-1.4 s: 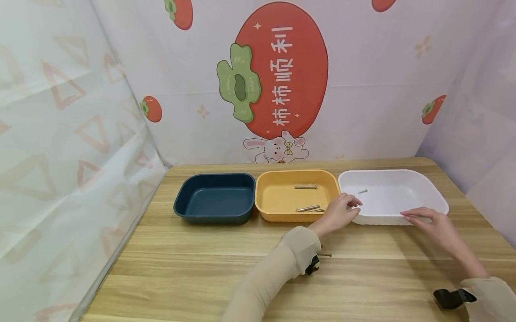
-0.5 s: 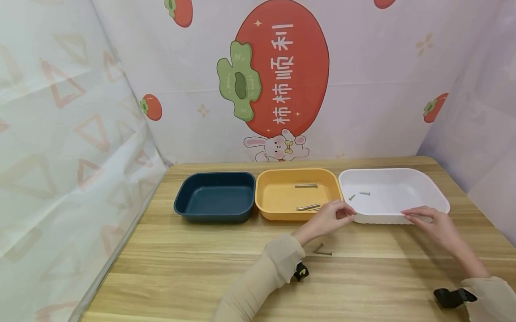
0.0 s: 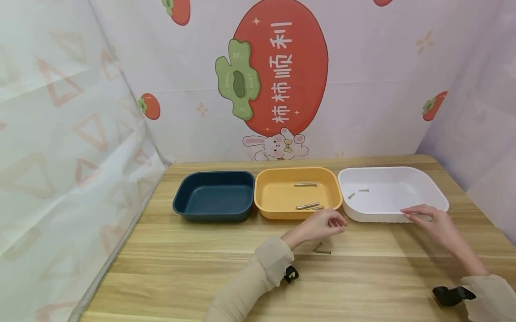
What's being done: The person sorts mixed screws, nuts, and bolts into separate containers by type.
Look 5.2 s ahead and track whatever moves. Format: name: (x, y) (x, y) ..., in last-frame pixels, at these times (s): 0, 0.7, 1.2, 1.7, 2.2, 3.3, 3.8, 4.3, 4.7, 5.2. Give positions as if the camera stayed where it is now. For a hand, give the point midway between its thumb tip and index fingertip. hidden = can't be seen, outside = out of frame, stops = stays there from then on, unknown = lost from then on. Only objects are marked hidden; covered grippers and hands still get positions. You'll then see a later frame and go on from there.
thin metal screw: (318, 246) (318, 246) (318, 246) (317, 247) (316, 246) (313, 246) (315, 245) (320, 242) (325, 239) (334, 236)
left hand: (348, 230) (329, 243) (322, 245) (322, 247) (321, 248) (314, 249) (316, 247) (320, 242) (324, 241) (335, 236)

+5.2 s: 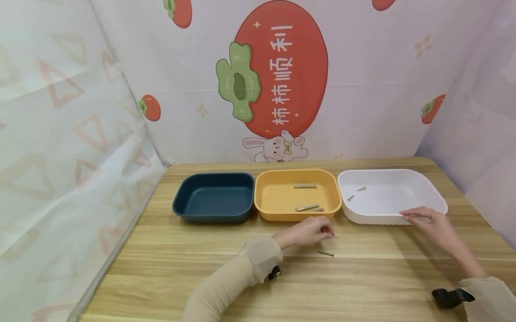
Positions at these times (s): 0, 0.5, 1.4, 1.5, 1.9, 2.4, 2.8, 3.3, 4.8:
thin metal screw: (334, 237) (346, 233) (357, 217) (358, 216) (361, 213) (366, 210) (364, 212) (372, 212) (372, 212)
left hand: (335, 238) (345, 234) (357, 219) (358, 218) (362, 214) (366, 211) (367, 210) (361, 214) (338, 241)

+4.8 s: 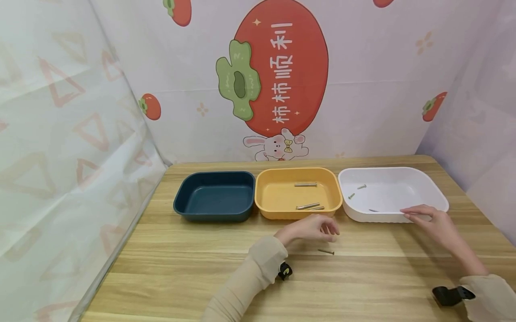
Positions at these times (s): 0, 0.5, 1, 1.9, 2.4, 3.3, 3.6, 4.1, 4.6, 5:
dark metal screw: (326, 251) (326, 251) (326, 252) (327, 252) (327, 252) (328, 252) (328, 252) (335, 246) (343, 239) (351, 230)
left hand: (338, 239) (331, 247) (328, 252) (327, 256) (329, 255) (329, 253) (329, 252) (336, 248) (344, 240) (352, 231)

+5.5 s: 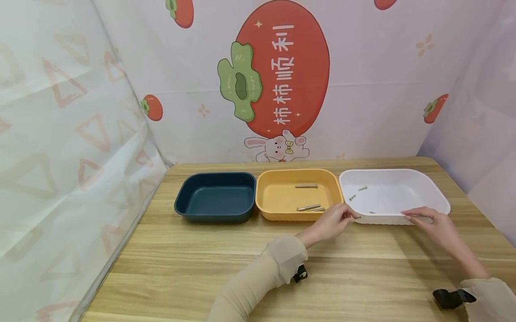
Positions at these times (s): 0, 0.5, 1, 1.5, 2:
dark metal screw: (356, 218) (362, 210) (365, 205) (365, 204) (363, 188)
left hand: (357, 220) (362, 213) (365, 207) stops

